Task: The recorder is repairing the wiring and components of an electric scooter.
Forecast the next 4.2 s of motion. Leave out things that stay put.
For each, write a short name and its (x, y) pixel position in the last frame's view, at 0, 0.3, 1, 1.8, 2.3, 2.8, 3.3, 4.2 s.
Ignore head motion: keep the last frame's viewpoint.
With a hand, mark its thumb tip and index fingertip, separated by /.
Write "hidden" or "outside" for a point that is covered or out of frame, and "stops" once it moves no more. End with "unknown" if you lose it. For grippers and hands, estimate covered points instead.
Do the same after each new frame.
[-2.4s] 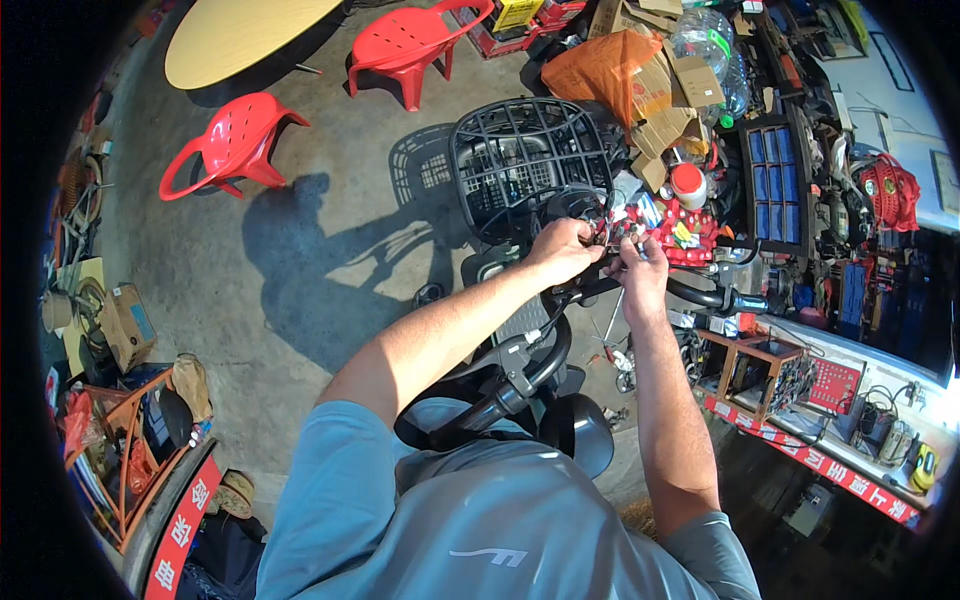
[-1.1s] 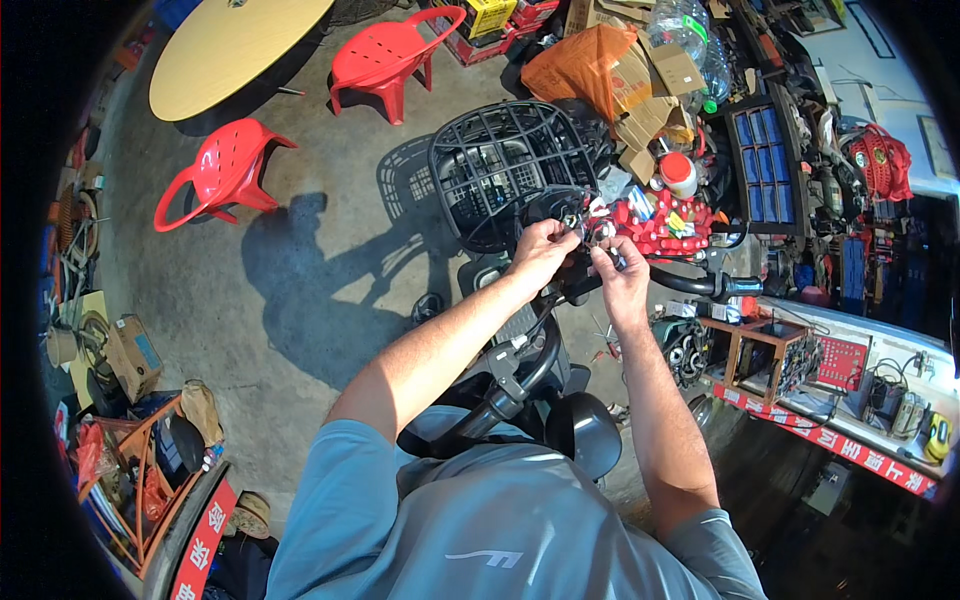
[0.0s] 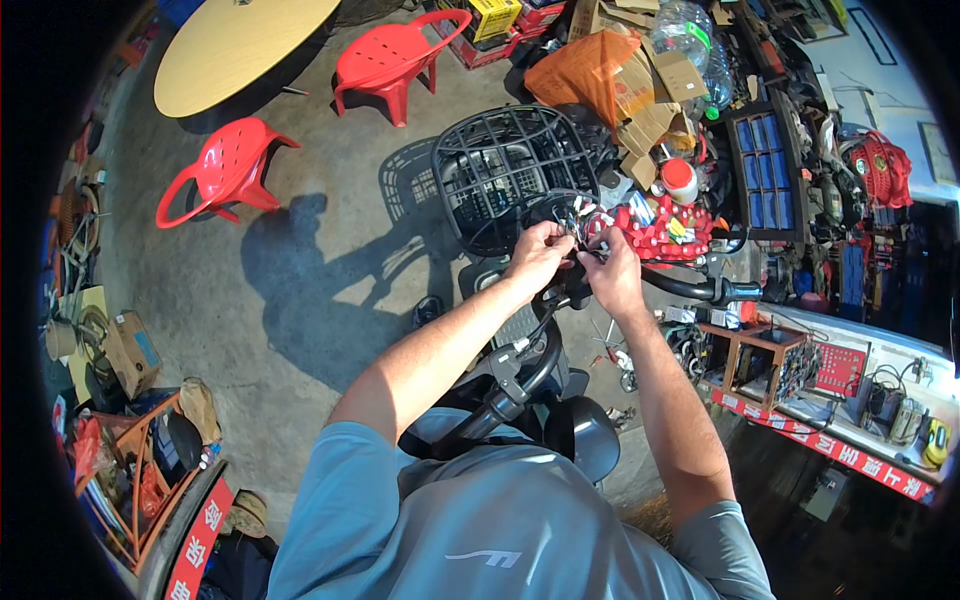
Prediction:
wire bundle with white connectors: (583, 229) (582, 234) (579, 235) (567, 236) (564, 231) (563, 227) (566, 226) (575, 229)
left hand: (574, 237)/(574, 239) (571, 243)/(573, 240) (565, 254)/(567, 246) (536, 252)/(542, 247) (537, 248)/(543, 248) (537, 237)/(541, 237) (530, 267)/(539, 248) (550, 235)/(560, 229)
right hand: (582, 258)/(591, 249) (579, 255)/(586, 247) (582, 263)/(585, 247) (584, 261)/(588, 244) (555, 269)/(560, 255) (562, 256)/(563, 252) (572, 251)/(573, 247) (575, 256)/(576, 251)

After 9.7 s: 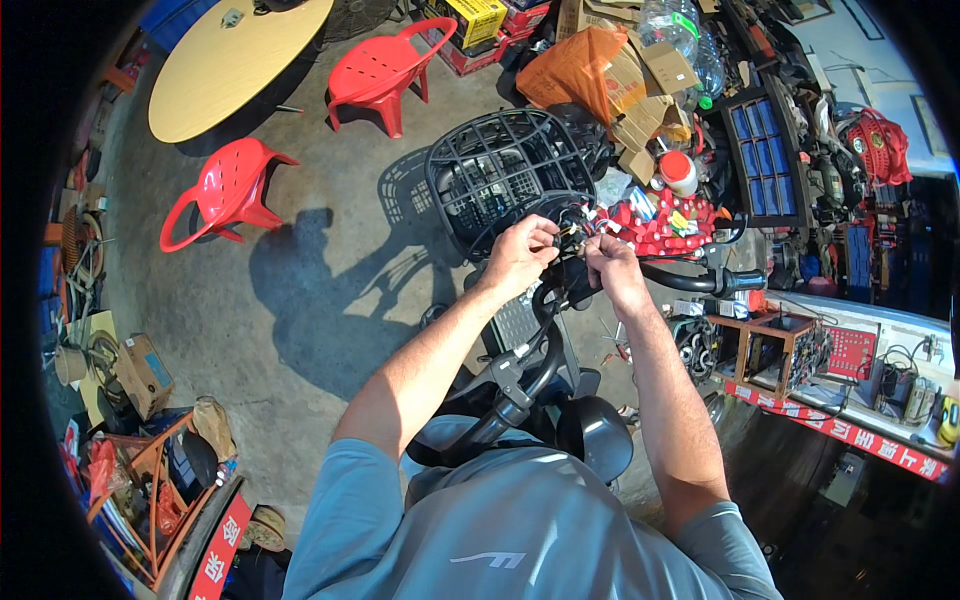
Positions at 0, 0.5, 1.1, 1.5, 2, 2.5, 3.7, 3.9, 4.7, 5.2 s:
left hand: (555, 253)/(556, 231) (556, 253)/(557, 232) (552, 233)/(561, 228) (555, 233)/(563, 231) (559, 237)/(563, 235) (560, 238)/(563, 234) (561, 240)/(565, 236) (561, 235)/(565, 232) (545, 225)/(542, 223) (560, 214)/(559, 204)

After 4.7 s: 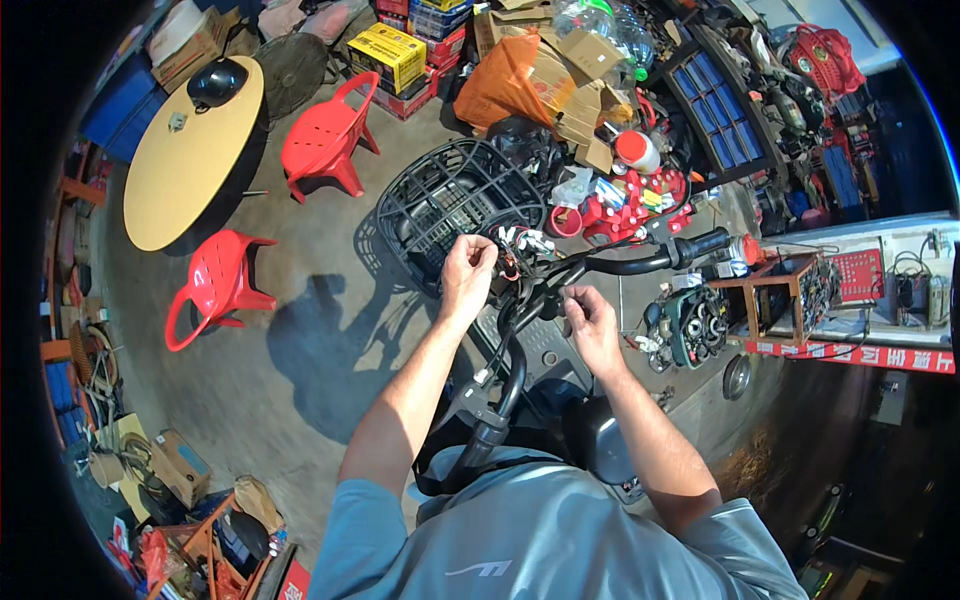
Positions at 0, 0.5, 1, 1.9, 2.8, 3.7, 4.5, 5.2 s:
wire bundle with white connectors: (514, 250) (523, 253) (534, 254) (523, 260) (523, 265) (524, 269) stops
left hand: (494, 249)/(490, 247) (500, 236)/(498, 226) (527, 242)/(526, 233) (505, 256)/(500, 251) (512, 262)/(513, 250) (515, 262)/(516, 253) (517, 263)/(518, 254) (507, 263)/(511, 256)
right hand: (567, 303)/(564, 294) (547, 254)/(548, 244) (553, 269)/(548, 248) (543, 263)/(543, 254) (544, 261)/(541, 261) (545, 261)/(544, 275) (546, 261)/(544, 275) (538, 267)/(537, 270)

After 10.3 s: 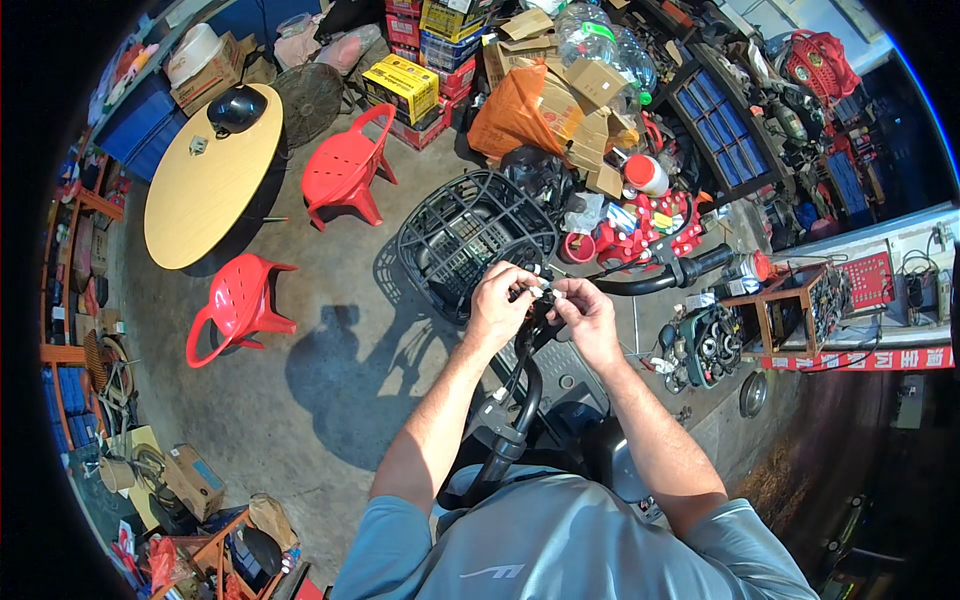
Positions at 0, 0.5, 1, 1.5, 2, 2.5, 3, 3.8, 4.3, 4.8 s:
black electric scooter with front basket: (540, 351) (540, 351) (540, 351) (540, 351) (540, 351) (540, 351) (540, 351) (540, 351) (571, 340) (575, 333)
wire bundle with white connectors: (542, 292) (541, 294) (541, 295) (543, 295) (543, 297) (545, 297) (545, 295) (520, 278) stops
small screwdriver: (566, 273) (565, 275) (565, 274) (566, 274) (565, 274) (565, 276) (566, 273) (583, 327) (631, 297) (624, 293)
left hand: (532, 293)/(533, 281) (538, 298)/(538, 288) (536, 296)/(537, 288) (538, 301)/(541, 293) (542, 302)/(543, 298) (545, 304)/(544, 300) (544, 303)/(544, 298) (497, 464)/(445, 418) (463, 449)/(430, 422) (482, 445)/(449, 407)
right hand: (556, 300)/(554, 289) (551, 306)/(554, 299) (550, 307)/(554, 301) (553, 306)/(558, 298) (552, 307)/(558, 299) (555, 306)/(561, 303) (555, 304)/(561, 301) (591, 336)/(591, 336) (641, 312)/(639, 310) (598, 300)/(599, 296)

